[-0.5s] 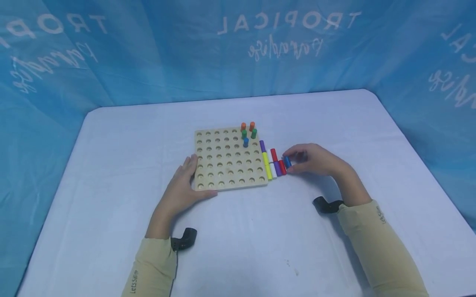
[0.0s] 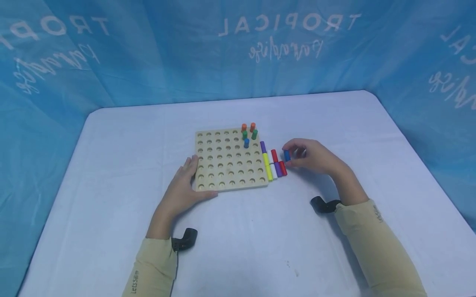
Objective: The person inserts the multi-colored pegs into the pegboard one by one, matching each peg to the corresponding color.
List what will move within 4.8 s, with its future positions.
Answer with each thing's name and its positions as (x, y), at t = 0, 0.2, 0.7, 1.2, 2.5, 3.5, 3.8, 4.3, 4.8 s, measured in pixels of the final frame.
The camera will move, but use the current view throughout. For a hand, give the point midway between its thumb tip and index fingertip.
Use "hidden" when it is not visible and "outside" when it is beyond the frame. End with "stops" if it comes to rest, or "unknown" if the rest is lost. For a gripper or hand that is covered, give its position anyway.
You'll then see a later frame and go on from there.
blue peg: (287, 155) (283, 150) (273, 139) (259, 139) (257, 140) stops
right hand: (286, 158) (281, 153) (272, 140) (260, 139) (257, 141) (266, 141) (265, 145) stops

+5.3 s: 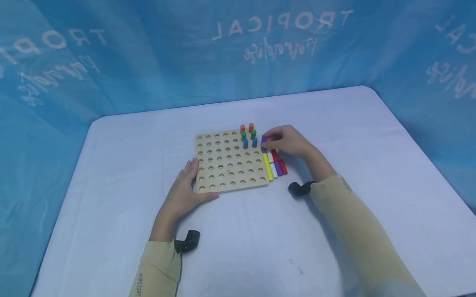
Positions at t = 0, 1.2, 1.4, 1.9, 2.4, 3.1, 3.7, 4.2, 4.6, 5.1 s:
purple peg: (264, 141) (253, 139) (251, 143) (248, 147) (247, 149) stops
right hand: (263, 142) (252, 142) (250, 146) (247, 150) (247, 152) (245, 154) (246, 152) (263, 147) (276, 160) (277, 167)

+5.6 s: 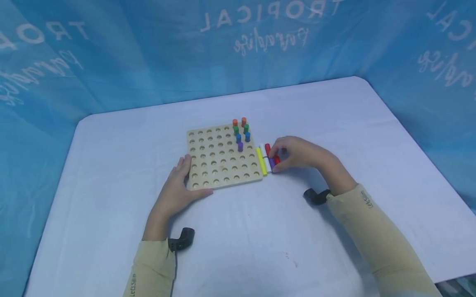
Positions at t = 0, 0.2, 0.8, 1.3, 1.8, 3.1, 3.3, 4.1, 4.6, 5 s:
purple peg: (272, 163) (272, 162) (271, 157) (269, 154) (269, 148) (253, 141) (251, 142) stops
right hand: (272, 166) (272, 166) (271, 161) (269, 156) (269, 151) (254, 142) (251, 143) (251, 145) (267, 144) (267, 147)

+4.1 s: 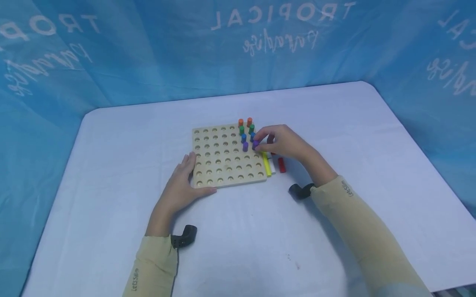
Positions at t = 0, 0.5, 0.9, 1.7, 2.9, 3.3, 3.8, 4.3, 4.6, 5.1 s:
red peg: (272, 147) (272, 147) (273, 146) (273, 144) (271, 139) (264, 142) (254, 145) (248, 151) (247, 153) (246, 155)
right hand: (256, 146) (272, 145) (272, 148) (273, 146) (270, 142) (263, 145) (253, 149) (247, 155) (246, 157) (246, 159)

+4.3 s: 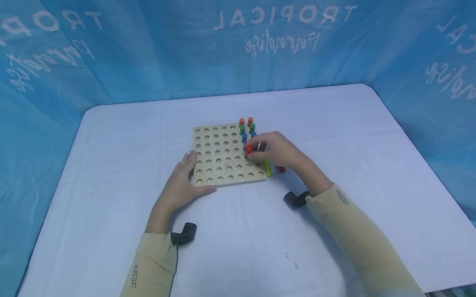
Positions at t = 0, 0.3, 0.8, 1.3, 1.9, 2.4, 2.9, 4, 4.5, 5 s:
red peg: (282, 169) (282, 169) (282, 169) (282, 169) (282, 164) (281, 162) (281, 157) (266, 149) (259, 151) (258, 151)
right hand: (247, 155) (247, 156) (246, 158) (260, 150) (279, 162) (279, 165) (279, 160) (265, 151) (257, 153) (256, 154)

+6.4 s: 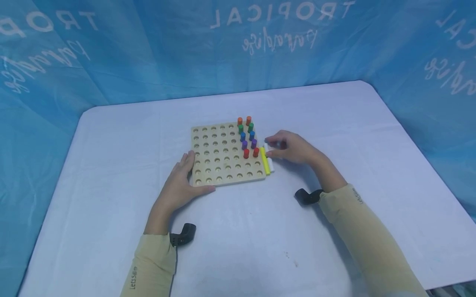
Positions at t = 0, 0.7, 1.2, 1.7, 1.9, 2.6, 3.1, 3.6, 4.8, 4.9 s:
white peg: (266, 148) (267, 147) (268, 146) (265, 145) (262, 146) (250, 158) (249, 163) stops
right hand: (267, 148) (267, 150) (268, 150) (265, 148) (262, 149) (250, 162) (248, 167) (247, 167) (274, 166) (274, 166)

